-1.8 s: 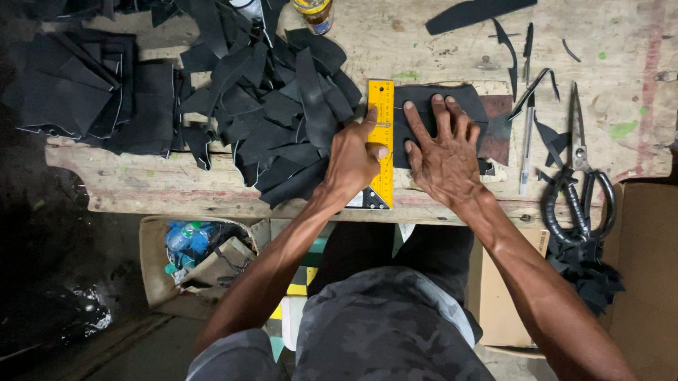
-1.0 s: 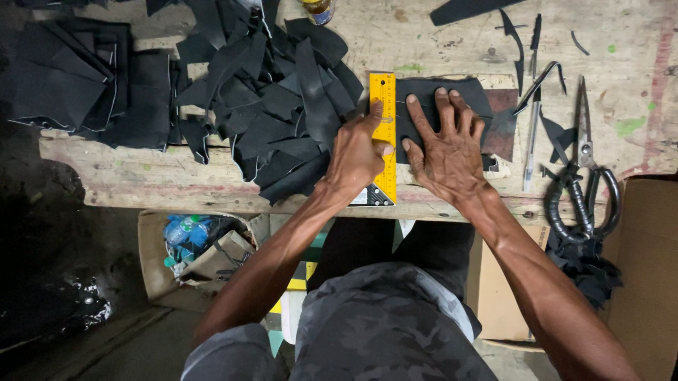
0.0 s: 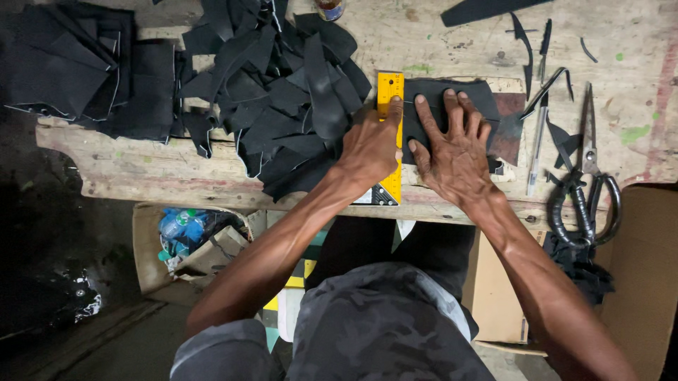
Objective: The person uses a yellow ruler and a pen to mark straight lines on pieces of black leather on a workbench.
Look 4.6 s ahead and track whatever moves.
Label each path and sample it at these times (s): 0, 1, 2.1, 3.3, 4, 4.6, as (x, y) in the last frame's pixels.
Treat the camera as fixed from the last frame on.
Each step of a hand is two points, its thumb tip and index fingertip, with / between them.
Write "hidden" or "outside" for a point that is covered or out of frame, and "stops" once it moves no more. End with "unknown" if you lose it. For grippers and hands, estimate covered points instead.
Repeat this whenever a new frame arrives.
clear plastic pen: (537, 144) (537, 144) (493, 116) (453, 96) (451, 102) (450, 107)
right hand: (413, 146)/(419, 100) (562, 144)/(561, 147) (503, 147)/(497, 111) (434, 93)/(436, 85) (433, 100)/(436, 95) (434, 103)/(436, 99)

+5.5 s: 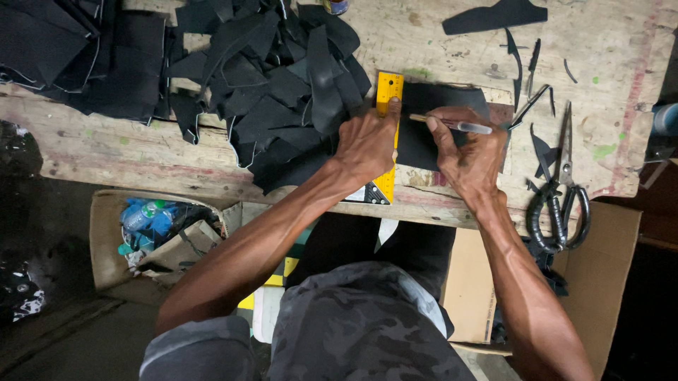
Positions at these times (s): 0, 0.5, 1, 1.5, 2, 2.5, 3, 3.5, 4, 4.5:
clear plastic pen: (449, 124) (450, 125) (448, 133) (446, 173) (455, 170) (447, 143) (478, 173) (495, 152) (478, 162) (485, 165)
right hand: (434, 118)/(436, 115) (432, 122)/(434, 118) (431, 131)/(433, 127) (429, 166)/(427, 162) (434, 162)/(432, 158) (430, 138)/(432, 132) (468, 166)/(459, 170) (480, 158)/(471, 137) (475, 174)/(446, 153) (476, 176)/(445, 152)

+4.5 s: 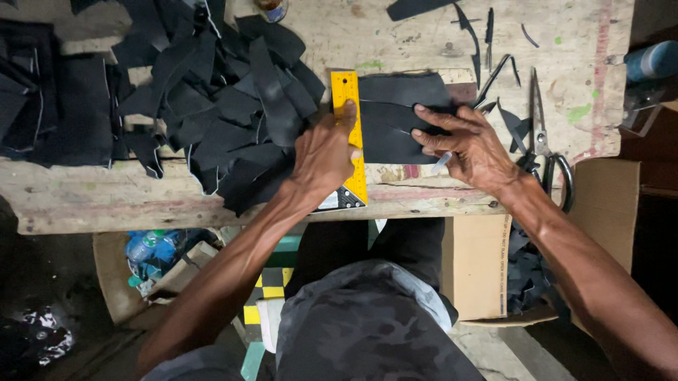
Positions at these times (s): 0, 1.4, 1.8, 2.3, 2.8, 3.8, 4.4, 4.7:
yellow square ruler: (349, 139) (387, 131) (388, 129) (409, 129) (411, 131) (420, 131) stops
clear plastic pen: (458, 146) (470, 155) stops
left hand: (350, 151)/(349, 97) (382, 150)/(397, 103) (381, 147)/(397, 102) (399, 144)/(415, 101) (406, 147)/(415, 101) (414, 144)/(420, 102) stops
right hand: (452, 158)/(413, 140) (471, 165)/(439, 147) (474, 163)/(440, 146) (475, 161)/(439, 144) (473, 161)/(440, 145) (466, 158)/(440, 143) (469, 161)/(444, 140) (471, 161)/(445, 140)

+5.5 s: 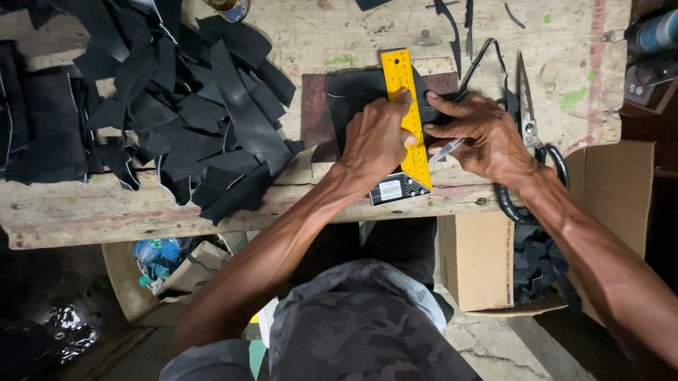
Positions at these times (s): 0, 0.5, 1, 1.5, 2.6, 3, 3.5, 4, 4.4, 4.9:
clear plastic pen: (461, 141) (455, 138) (456, 138) (460, 142) (583, 92) (521, 85) (473, 101) (465, 98) (465, 96) (459, 96)
left hand: (408, 136)/(404, 94) (407, 141)/(401, 98) (408, 140)/(402, 95) (407, 140)/(403, 95) (400, 134)/(397, 103) (402, 133)/(398, 104) (404, 135)/(399, 102) (403, 134)/(400, 112) (404, 136)/(401, 117) (404, 136)/(400, 111)
right hand: (462, 151)/(430, 129) (445, 151)/(429, 129) (450, 151)/(430, 131) (451, 157)/(431, 129) (566, 65)/(520, 86) (513, 68)/(493, 75) (462, 85)/(460, 92) (451, 85)/(448, 94) (451, 84)/(448, 93) (449, 86)/(443, 89)

